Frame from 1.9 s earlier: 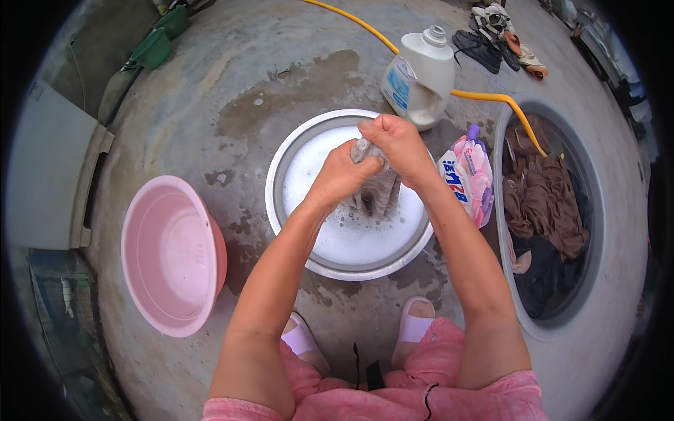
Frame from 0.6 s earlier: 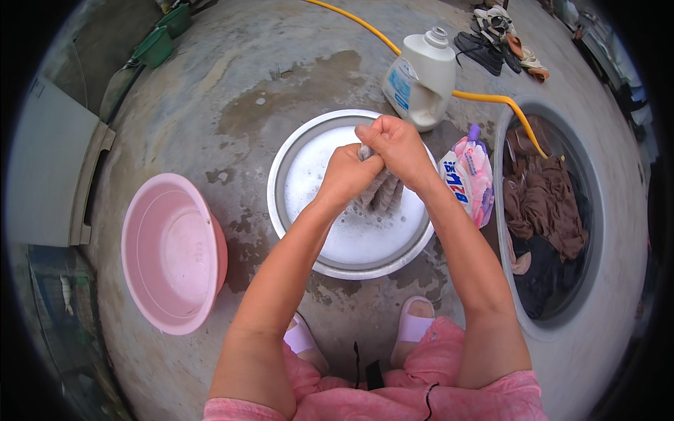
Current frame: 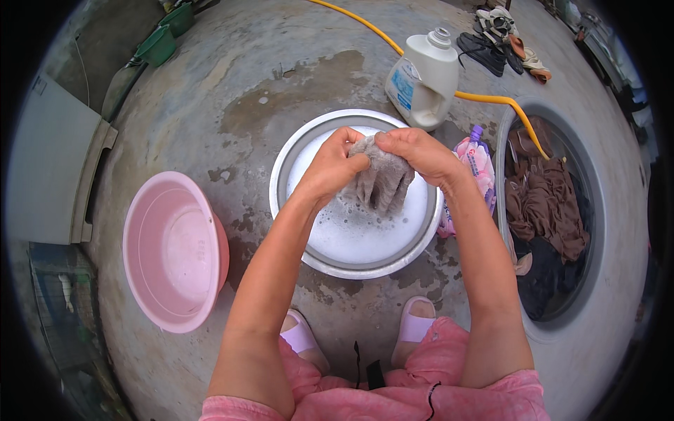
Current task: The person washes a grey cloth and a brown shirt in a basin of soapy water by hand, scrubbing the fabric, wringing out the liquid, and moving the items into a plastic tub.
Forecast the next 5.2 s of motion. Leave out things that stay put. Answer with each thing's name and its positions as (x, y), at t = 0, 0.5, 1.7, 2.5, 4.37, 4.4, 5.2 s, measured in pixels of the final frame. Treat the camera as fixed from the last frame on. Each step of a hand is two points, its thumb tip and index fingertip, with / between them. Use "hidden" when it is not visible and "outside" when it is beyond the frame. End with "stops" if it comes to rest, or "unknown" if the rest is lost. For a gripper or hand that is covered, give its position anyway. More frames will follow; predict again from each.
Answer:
left hand: (367, 162)/(368, 149) (378, 152)/(370, 145) (369, 150)/(365, 145) (375, 155)/(369, 157) (367, 148)/(370, 155) (368, 148)/(371, 156) (370, 155)/(371, 167)
right hand: (377, 137)/(373, 154) (380, 124)/(371, 141) (374, 123)/(368, 144) (369, 132)/(371, 152) (379, 122)/(370, 139) (379, 123)/(370, 140) (367, 136)/(369, 150)

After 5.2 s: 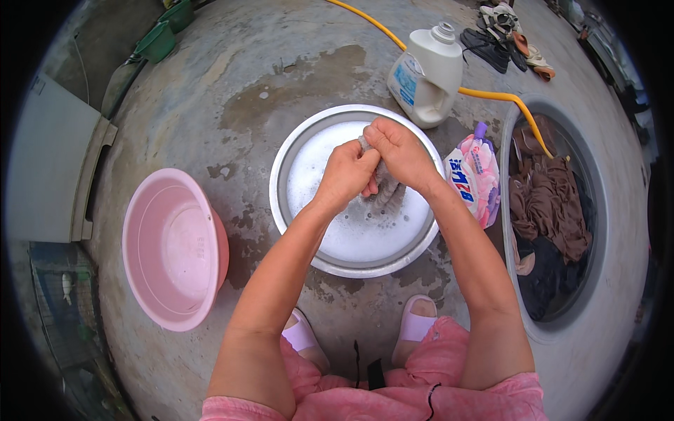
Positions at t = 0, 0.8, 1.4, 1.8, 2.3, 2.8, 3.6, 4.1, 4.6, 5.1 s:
grey cloth: (384, 179) (385, 172) (360, 183) (358, 206) (363, 176) (376, 152) (371, 176) (357, 197) (344, 199) (336, 172)
left hand: (373, 152)/(374, 164) (365, 164)/(369, 148) (334, 179)/(339, 175) (338, 228)/(341, 200) (350, 154)/(350, 141) (345, 133)/(362, 128) (349, 130)/(366, 139) (323, 189)/(322, 172) (322, 192)/(318, 178) (315, 138)/(341, 149)
right hand: (370, 132)/(373, 146) (381, 120)/(372, 133) (382, 169)/(390, 154) (380, 229)/(377, 210) (376, 136)/(375, 138) (368, 95)/(369, 97) (405, 122)/(411, 130) (385, 183)/(394, 168) (345, 191)/(351, 184) (278, 216)/(309, 208)

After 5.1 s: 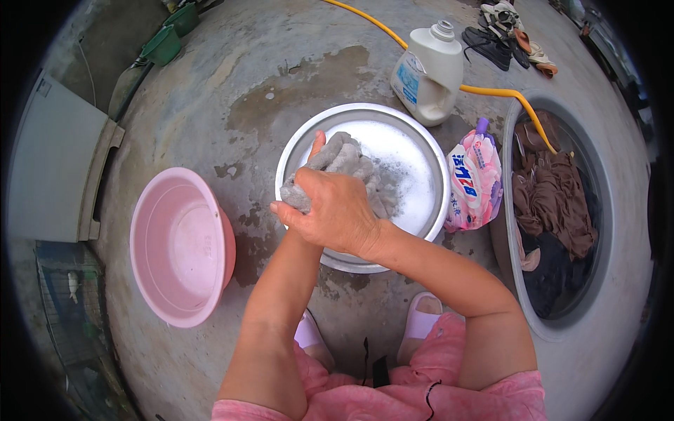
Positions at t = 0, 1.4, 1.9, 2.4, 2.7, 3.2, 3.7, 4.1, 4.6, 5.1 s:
grey cloth: (339, 166) (341, 180) (322, 174) (350, 188) (367, 187) (373, 160) (345, 182) (357, 174) (331, 171) (368, 179)
left hand: (319, 135)/(345, 144) (316, 157)/(311, 155) (318, 148)/(341, 155) (350, 154)/(367, 153) (358, 158)/(364, 159) (333, 143)/(327, 150) (301, 143)/(313, 151) (331, 169)/(333, 185) (324, 150)/(354, 150) (357, 159)/(369, 168)
right hand: (283, 209)/(313, 201) (367, 214)/(370, 201) (308, 169)/(324, 167) (323, 175)/(344, 172) (363, 141)/(376, 149) (415, 135)/(425, 142) (373, 205)/(375, 180) (364, 149)/(371, 153) (283, 210)/(307, 201) (369, 134)/(381, 145)

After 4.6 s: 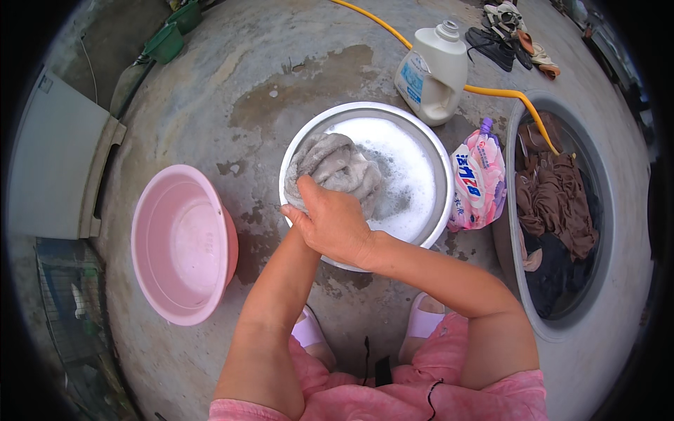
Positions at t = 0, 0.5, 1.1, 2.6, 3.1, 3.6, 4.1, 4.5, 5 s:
grey cloth: (335, 169) (371, 177) (365, 158) (341, 162) (391, 190) (363, 161) (350, 167) (356, 169) (348, 174)
left hand: (327, 148)/(358, 148) (360, 157)/(372, 166) (305, 128)/(307, 140) (323, 141)/(344, 139) (378, 162)/(389, 168) (317, 137)/(315, 136) (319, 157)/(316, 156) (332, 171)/(334, 179) (332, 151)/(358, 149)
right hand: (288, 208)/(311, 199) (373, 133)/(384, 143) (395, 127)/(389, 136) (290, 182)/(307, 184) (403, 136)/(409, 142) (394, 134)/(398, 141) (381, 208)/(381, 183) (367, 131)/(368, 146) (309, 205)/(323, 195)

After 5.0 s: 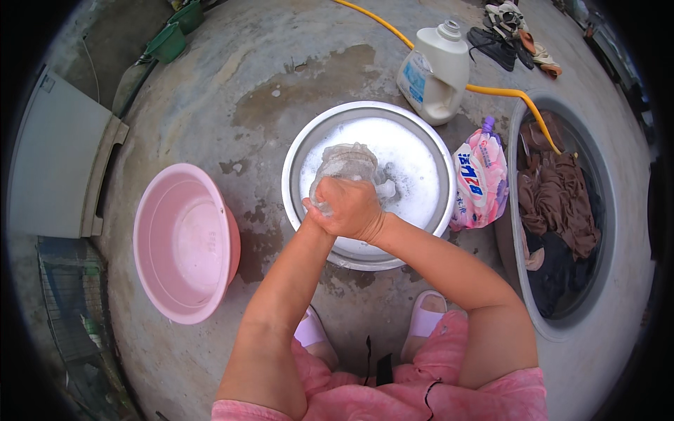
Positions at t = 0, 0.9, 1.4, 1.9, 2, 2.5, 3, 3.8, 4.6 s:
grey cloth: (349, 173) (375, 171) (363, 182) (340, 186) (339, 182) (384, 172) (374, 173) (365, 148) (366, 146)
left hand: (332, 150)/(359, 148) (333, 162)/(330, 186) (339, 166)/(342, 182) (325, 163)/(346, 157) (326, 157)/(348, 151) (369, 155)/(373, 145) (345, 179)/(354, 166) (301, 127)/(330, 136) (335, 116)/(330, 105)
right hand: (310, 203)/(325, 193) (414, 130)/(427, 136) (381, 183)/(384, 178) (276, 232)/(303, 228) (283, 223)/(310, 221) (409, 138)/(413, 156) (395, 146)/(394, 154) (397, 115)/(377, 118) (401, 104)/(378, 125)

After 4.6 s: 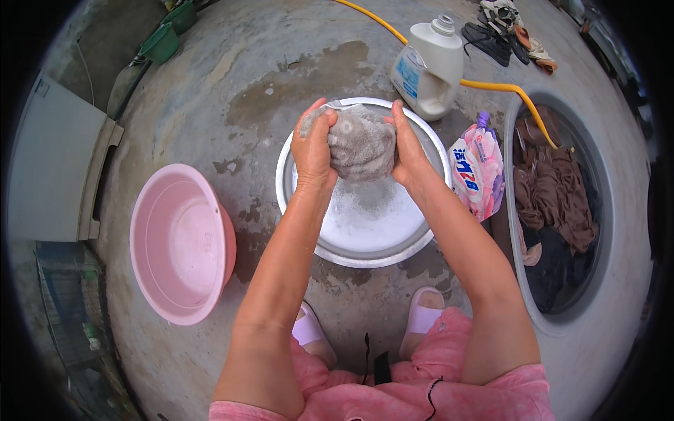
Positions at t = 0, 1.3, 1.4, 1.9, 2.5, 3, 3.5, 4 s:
grey cloth: (359, 143) (331, 149) (259, 131) (174, 239) (197, 246) stops
left hand: (327, 113)/(322, 102) (277, 121)/(303, 120) (213, 129)/(240, 115) (148, 251)/(160, 235) (171, 159)/(188, 155) (248, 123)/(265, 124) (329, 102)/(343, 99) (376, 118)/(388, 116)
right hand: (394, 100)/(371, 121) (375, 104)/(358, 126) (390, 107)/(376, 127) (370, 128)/(362, 142) (403, 100)/(392, 111) (580, 172)/(578, 175) (530, 212)/(539, 197) (597, 203)/(589, 199)

